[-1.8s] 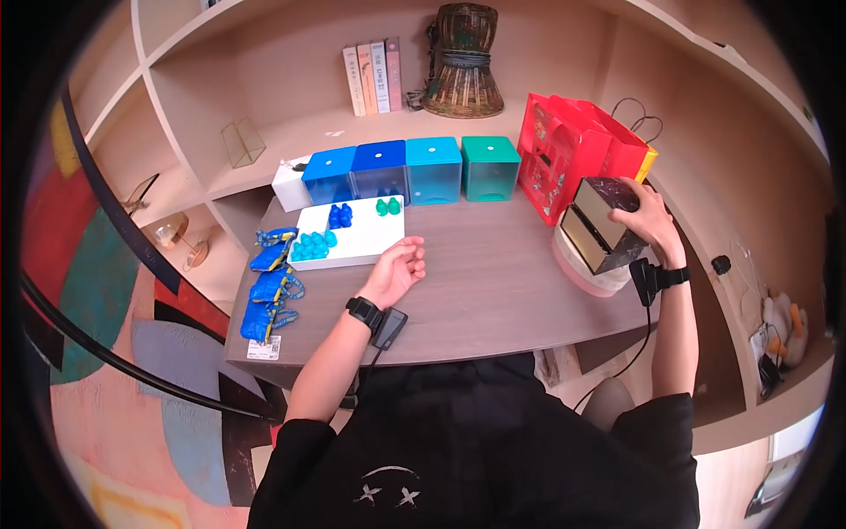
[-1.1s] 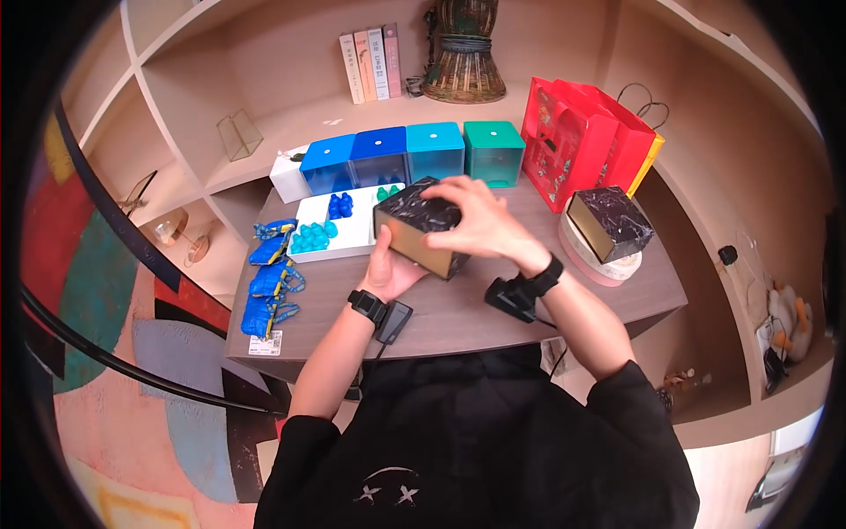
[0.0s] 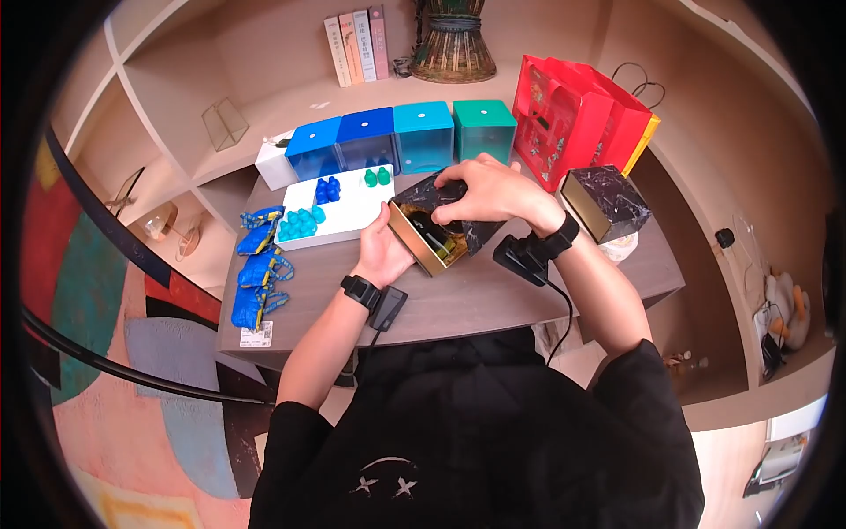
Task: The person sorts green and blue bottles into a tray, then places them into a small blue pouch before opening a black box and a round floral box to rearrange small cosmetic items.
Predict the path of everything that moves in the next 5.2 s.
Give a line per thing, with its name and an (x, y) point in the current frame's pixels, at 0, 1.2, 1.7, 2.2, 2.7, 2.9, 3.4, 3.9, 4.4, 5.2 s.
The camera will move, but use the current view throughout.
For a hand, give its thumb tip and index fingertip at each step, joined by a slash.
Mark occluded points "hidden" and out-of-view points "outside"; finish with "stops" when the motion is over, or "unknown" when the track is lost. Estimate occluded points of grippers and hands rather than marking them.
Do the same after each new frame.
black marble gift box: (444, 225) (451, 240) (447, 245) stops
round black and gold tin: (453, 229) (453, 229) (462, 240) (460, 206) (510, 166) (515, 164) stops
green bottle with black cap: (431, 239) (431, 239) (431, 239) (431, 239) (431, 239) (431, 239) (431, 239) (428, 257) (442, 181) (487, 164)
left hand: (381, 198)/(419, 195) (395, 201)/(416, 198) (400, 207)/(414, 205) stops
right hand: (439, 224)/(445, 187) (435, 149)/(434, 97) (466, 242)/(457, 214) (465, 228)/(457, 189) (500, 176)/(521, 151) (514, 171)/(521, 161) (506, 167)/(505, 159) (423, 264)/(420, 240) (448, 182)/(450, 149) (484, 163)/(490, 141)

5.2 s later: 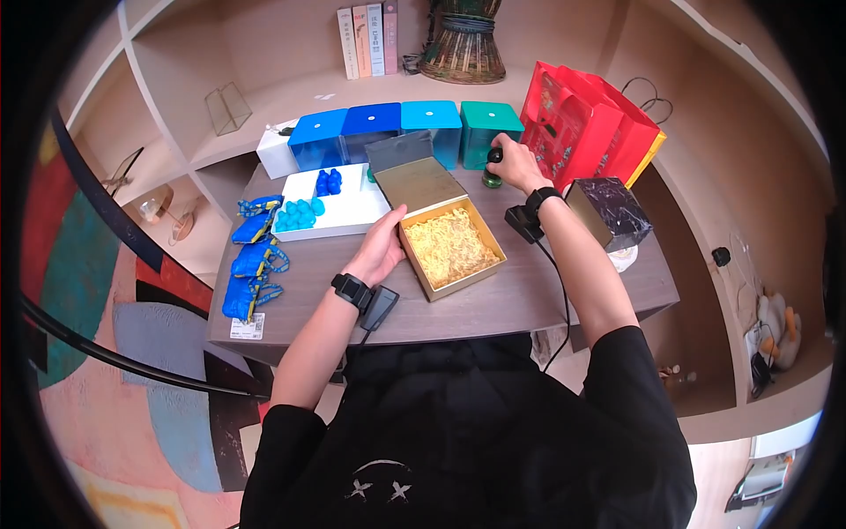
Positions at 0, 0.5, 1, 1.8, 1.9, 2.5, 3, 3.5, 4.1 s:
black marble gift box: (451, 249) (451, 249) (452, 241) (458, 236) (453, 226) (458, 133) (504, 103) (498, 105) (495, 106)
right hand: (488, 167)/(496, 144) (487, 158)/(499, 139) (483, 141)/(472, 159) (484, 204)/(496, 204) (484, 196)/(493, 192) (506, 129)/(499, 139) (524, 95)/(531, 116) (520, 100)/(527, 120) (517, 103)/(527, 128)

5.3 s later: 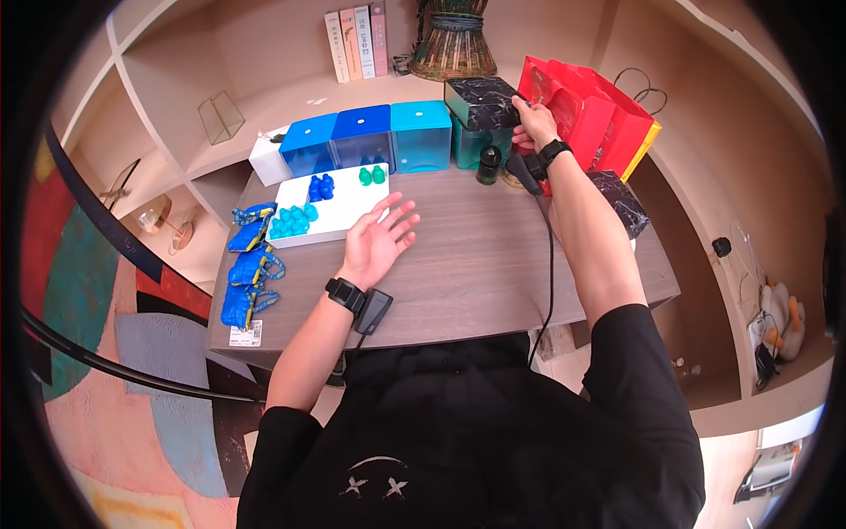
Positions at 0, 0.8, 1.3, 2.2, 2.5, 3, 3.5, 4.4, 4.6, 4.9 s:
black marble gift box: (620, 204) (620, 204) (620, 204) (620, 204) (605, 213) (602, 212) (495, 193) (396, 200) stops
left hand: (379, 209)/(399, 195) (378, 209)/(398, 195) (377, 211)/(399, 198) (374, 211)/(397, 196) (375, 212)/(397, 197) (373, 212)/(396, 196) (385, 210)/(413, 194) (354, 196)/(386, 186) unknown
right hand: (513, 96)/(523, 110) (508, 95)/(528, 122) (511, 95)/(525, 119) (539, 135)/(567, 133) (588, 207)/(604, 172) (591, 210)/(601, 168) (477, 194)/(481, 138) (436, 164)/(447, 164) (437, 171)/(446, 179) (434, 176)/(440, 181)

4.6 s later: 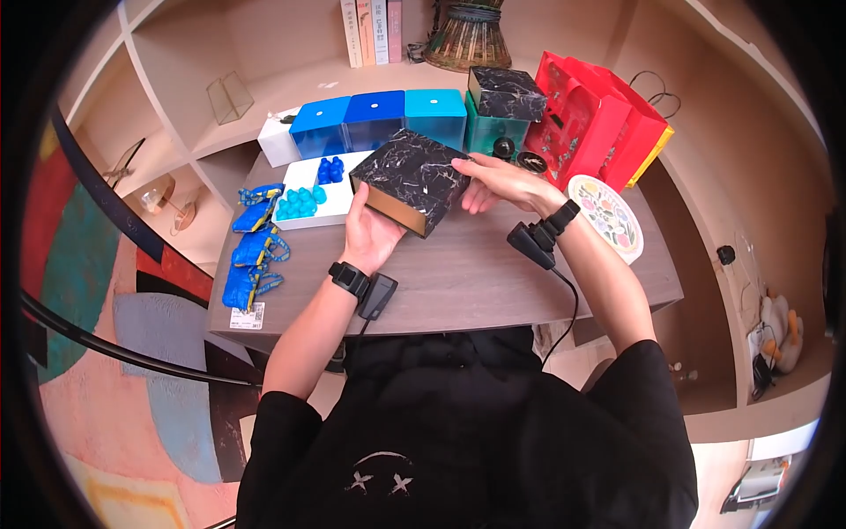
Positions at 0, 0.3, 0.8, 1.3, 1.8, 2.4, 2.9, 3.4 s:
black marble gift box: (410, 181) (410, 180) (409, 182) (417, 188) (440, 212) (430, 202) (422, 199) hidden
pink cosmetic tube: hidden hidden hidden hidden (462, 208) (458, 195) (441, 183) hidden
white cosmetic tube: hidden hidden hidden hidden (445, 211) (438, 198) (427, 191) hidden
right hand: (453, 159)/(459, 168) (449, 163)/(453, 170) (434, 165)/(453, 173) (444, 155)/(455, 139) (429, 115)/(434, 77) (442, 173)/(435, 154) (445, 206)/(443, 183) (433, 214)/(441, 186)

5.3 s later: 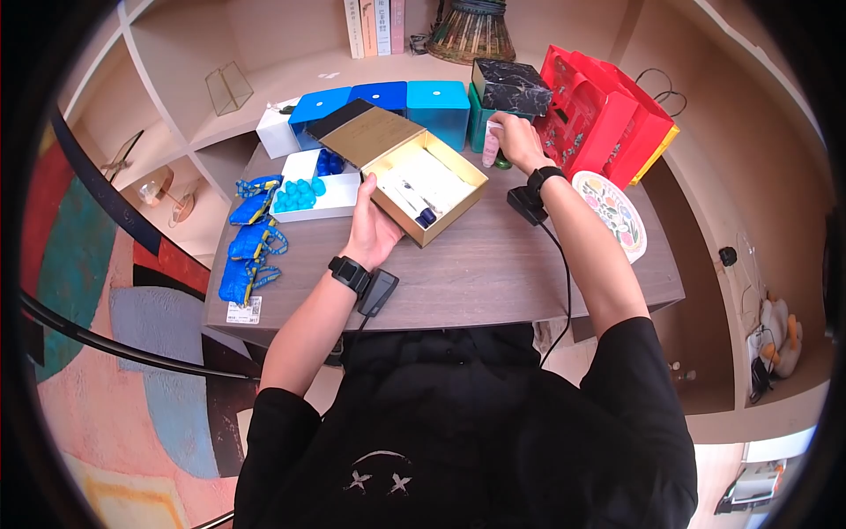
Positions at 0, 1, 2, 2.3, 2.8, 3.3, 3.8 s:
white cosmetic tube: hidden hidden (428, 194) (433, 199) (422, 123) (468, 137) (471, 145)
right hand: (492, 129)/(490, 122) (493, 127)/(488, 119) (451, 125)/(448, 115) (414, 186)/(414, 167) (425, 110)/(431, 96) (468, 107)/(466, 105) (471, 128)/(468, 122)

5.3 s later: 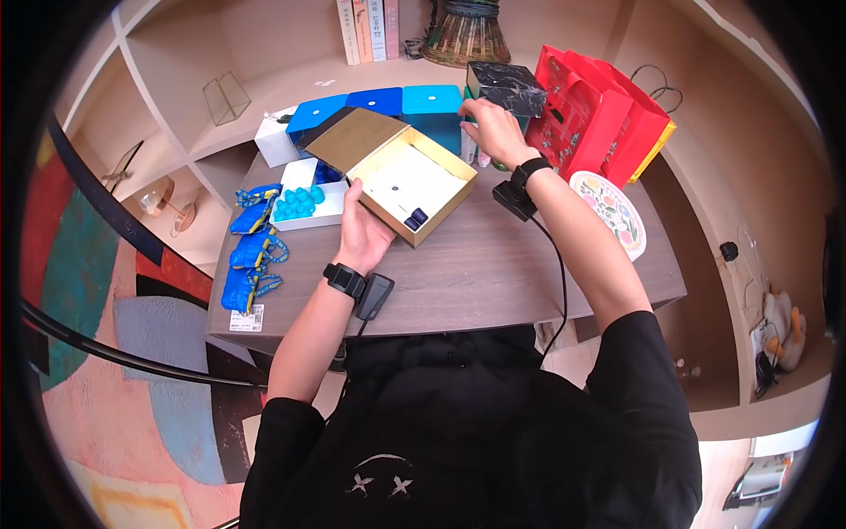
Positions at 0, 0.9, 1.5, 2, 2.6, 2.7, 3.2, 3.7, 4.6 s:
black marble gift box: (412, 185) (420, 198) (417, 194) (402, 181) (379, 174) stops
white tube with navy cap: (400, 200) (414, 207) (403, 196) (459, 101) (464, 160) (462, 164) (460, 167) (467, 119) (462, 150)
white tube with navy cap: hidden (406, 212) (393, 196) (432, 89) (440, 148) stops
left hand: (353, 176)/(389, 171) (372, 179)/(401, 177) (368, 177)/(400, 173) (347, 174)/(376, 165) unknown
right hand: (465, 120)/(462, 111) (401, 219)/(387, 190) (397, 210)/(384, 184) (423, 83)/(429, 71) (435, 138)/(441, 129) (434, 139)/(439, 131) (434, 139)/(437, 131) (450, 108)/(462, 101) (458, 143)/(451, 131)

